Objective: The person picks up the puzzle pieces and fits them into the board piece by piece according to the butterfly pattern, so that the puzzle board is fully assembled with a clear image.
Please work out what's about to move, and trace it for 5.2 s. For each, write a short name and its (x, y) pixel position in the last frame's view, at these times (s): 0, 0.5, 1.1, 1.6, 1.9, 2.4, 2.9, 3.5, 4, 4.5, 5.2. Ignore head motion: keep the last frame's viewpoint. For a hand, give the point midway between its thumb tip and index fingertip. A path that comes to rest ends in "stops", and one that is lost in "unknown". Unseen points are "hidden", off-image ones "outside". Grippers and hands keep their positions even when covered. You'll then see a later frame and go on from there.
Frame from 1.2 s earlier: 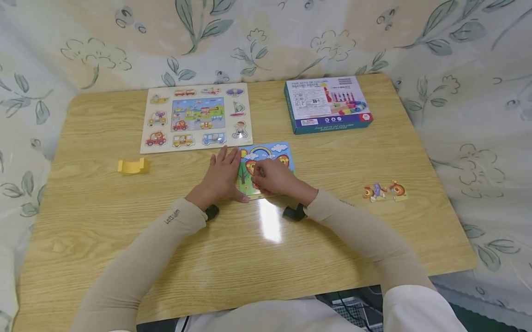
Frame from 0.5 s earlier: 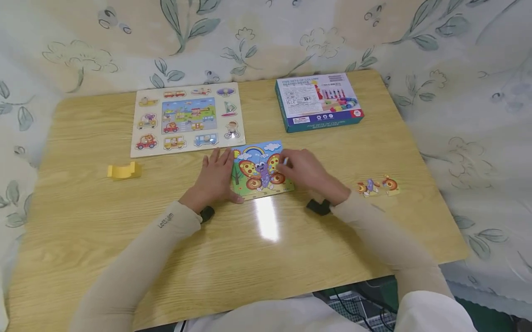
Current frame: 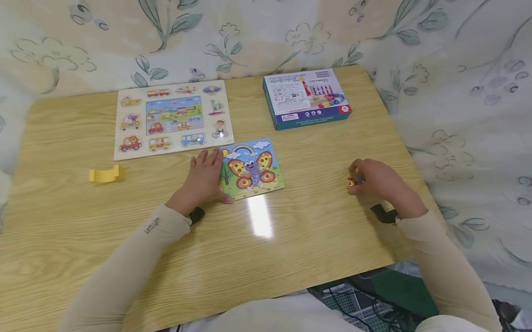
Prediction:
purple butterfly body puzzle piece: (355, 183) (354, 178) (304, 162) (272, 174) (268, 174) (253, 181) stops
right hand: (353, 182) (361, 187) (316, 159) (281, 167) (275, 169) (260, 178) stops

